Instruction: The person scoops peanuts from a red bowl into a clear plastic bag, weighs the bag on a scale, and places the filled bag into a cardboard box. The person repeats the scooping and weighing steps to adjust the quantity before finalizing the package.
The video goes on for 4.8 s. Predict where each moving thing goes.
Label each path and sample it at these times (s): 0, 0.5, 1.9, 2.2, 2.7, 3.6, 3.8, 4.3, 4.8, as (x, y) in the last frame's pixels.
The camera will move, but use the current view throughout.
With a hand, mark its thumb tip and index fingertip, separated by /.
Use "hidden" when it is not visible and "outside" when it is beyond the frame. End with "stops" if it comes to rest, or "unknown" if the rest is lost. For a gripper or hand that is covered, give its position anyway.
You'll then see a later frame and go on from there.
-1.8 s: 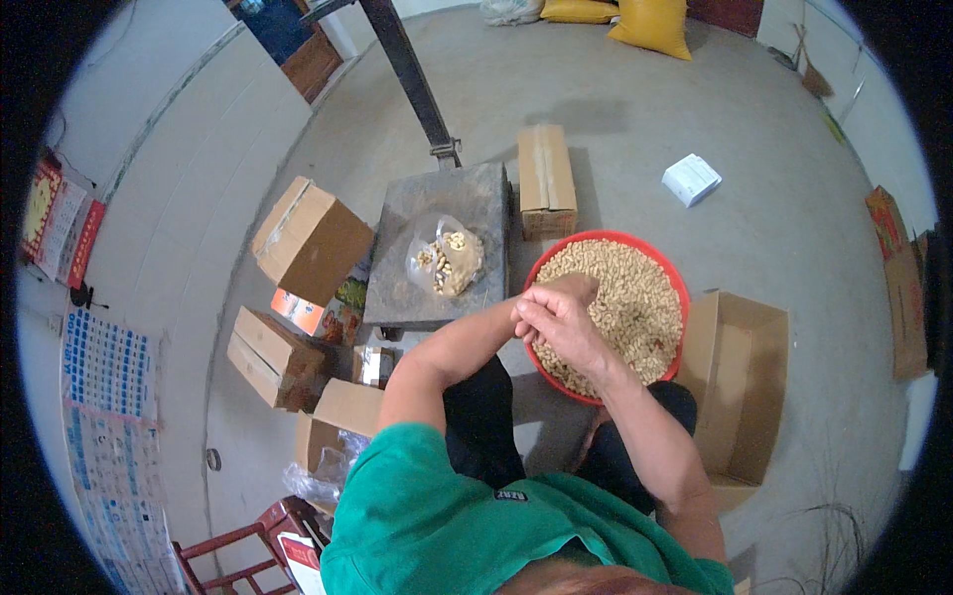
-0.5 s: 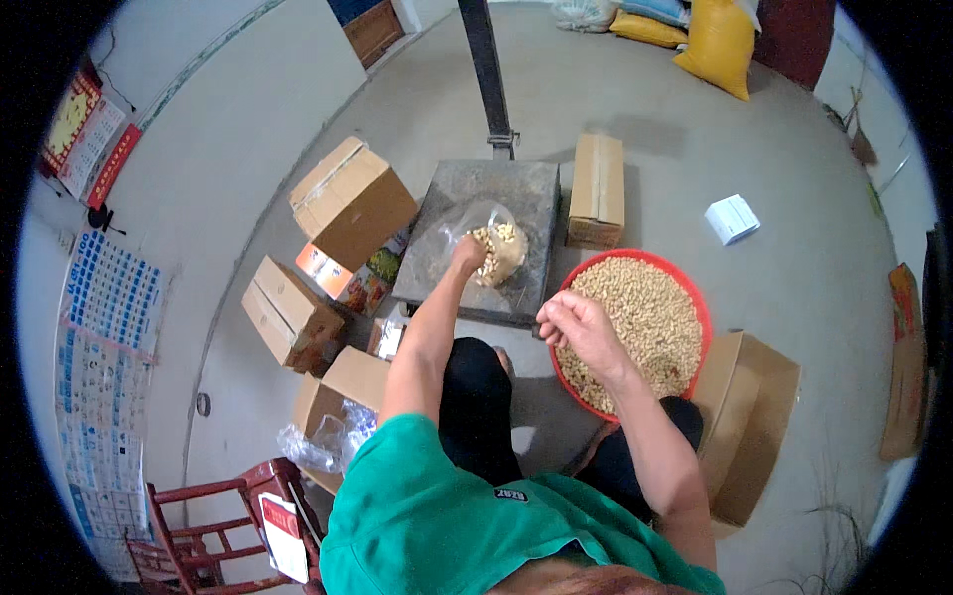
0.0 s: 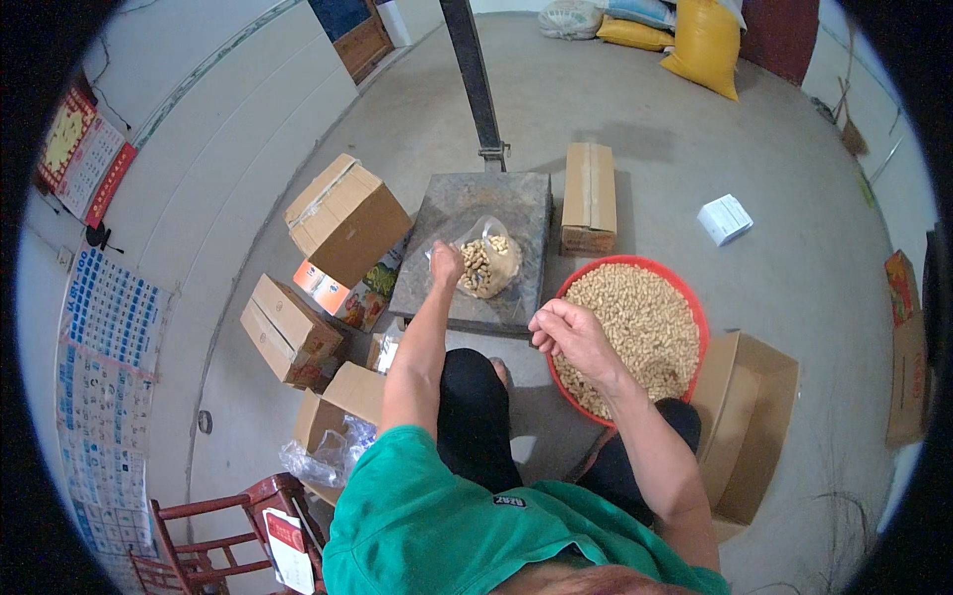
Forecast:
left hand: (453, 243)/(445, 248) (462, 243)/(457, 245) (456, 243)/(462, 245) (449, 252)/(456, 259) (453, 254)/(460, 253) (517, 219)/(515, 215) (456, 211)/(438, 209) (476, 226)/(440, 239) (462, 221)/(432, 224)
right hand: (542, 315)/(535, 330) (545, 317)/(539, 334) (533, 318)/(529, 334) (528, 319)/(523, 334) (527, 320)/(524, 337) (513, 335)/(513, 350) (512, 337)/(515, 349) (504, 347)/(508, 360) (493, 351)/(498, 356)

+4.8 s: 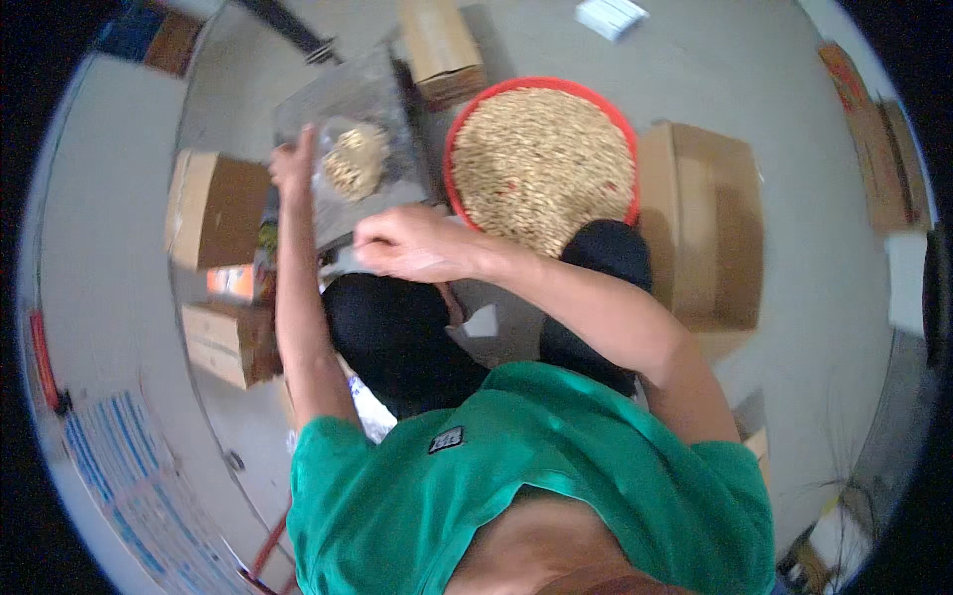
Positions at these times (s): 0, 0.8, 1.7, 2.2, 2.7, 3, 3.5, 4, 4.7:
open cardboard box with white flaps: (700, 231) (700, 231) (702, 217) (631, 202) (579, 204) (563, 204) (539, 202) stops
left hand: (304, 136)/(283, 155) (356, 123)/(336, 128) (347, 132)/(308, 158) (344, 130)/(310, 163) (377, 162)/(333, 147) (352, 187)/(348, 179) (322, 158)/(320, 152) (346, 127)/(313, 151) (327, 133)/(321, 131)
right hand: (359, 261)/(370, 261) (708, 339)/(704, 343) (718, 322)/(716, 313) (697, 322)/(695, 309) (694, 295)/(693, 284) (691, 275)/(691, 262) (673, 235)/(668, 234) (673, 228)/(666, 231) (670, 239)/(669, 230)

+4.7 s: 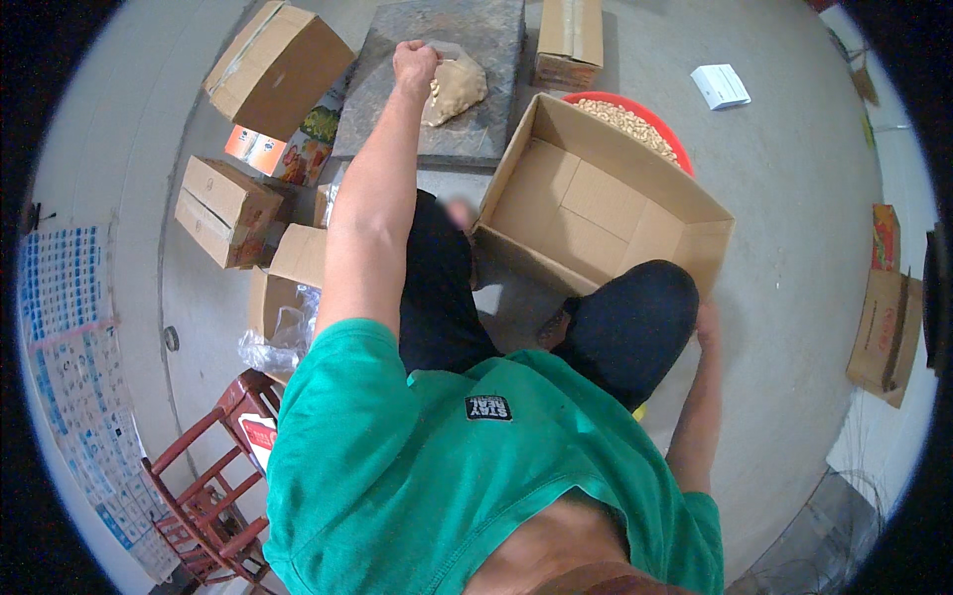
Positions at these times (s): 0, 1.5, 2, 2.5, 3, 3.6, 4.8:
clear plastic bag of peanuts: (453, 85) (545, 92) (610, 177) (613, 206) (595, 220) (584, 199) (594, 201)
left hand: (433, 51)/(425, 46) outside (650, 120)/(648, 120) (646, 177)/(643, 173) (623, 223)/(628, 205) (608, 240)/(620, 223) (599, 234)/(597, 222)
right hand: (691, 296)/(691, 288) (691, 294)/(691, 287) (692, 293)/(700, 284) (699, 289)/(725, 283) (626, 239)/(650, 203) (600, 217)/(609, 201) (610, 220)/(610, 211)

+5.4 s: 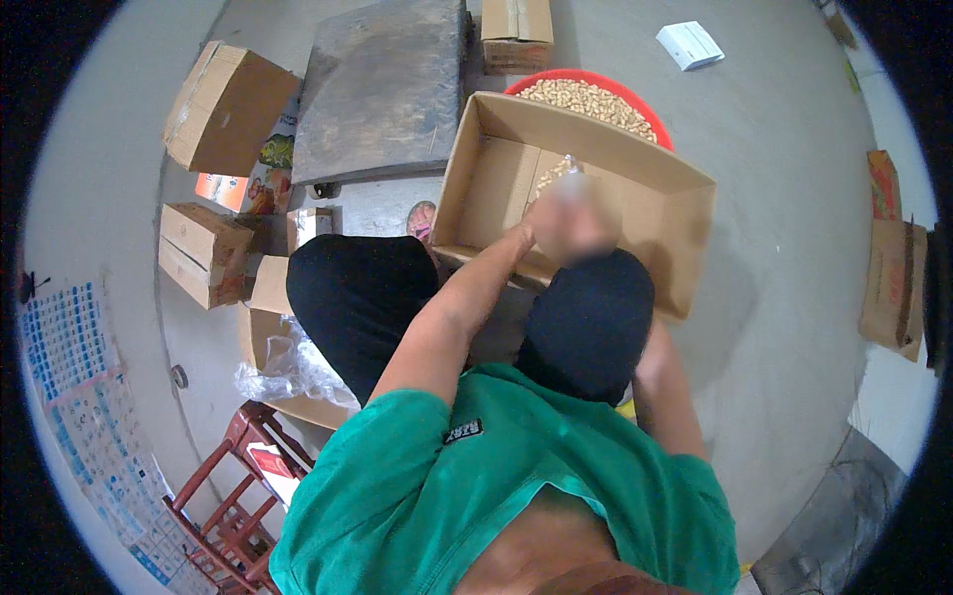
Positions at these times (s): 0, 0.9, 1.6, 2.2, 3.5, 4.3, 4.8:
left hand: (561, 201)/(553, 197) (450, 187)/(437, 183) (452, 183)/(442, 178) (452, 183)/(440, 177) (456, 177)/(444, 175) (438, 173)/(462, 187) (428, 174)/(418, 194)
right hand: (564, 205)/(566, 197) (684, 229)/(697, 214) (685, 291)/(676, 281) (729, 307)/(722, 299) (686, 278)/(685, 268) (684, 249)/(704, 248) (690, 253)/(699, 251)

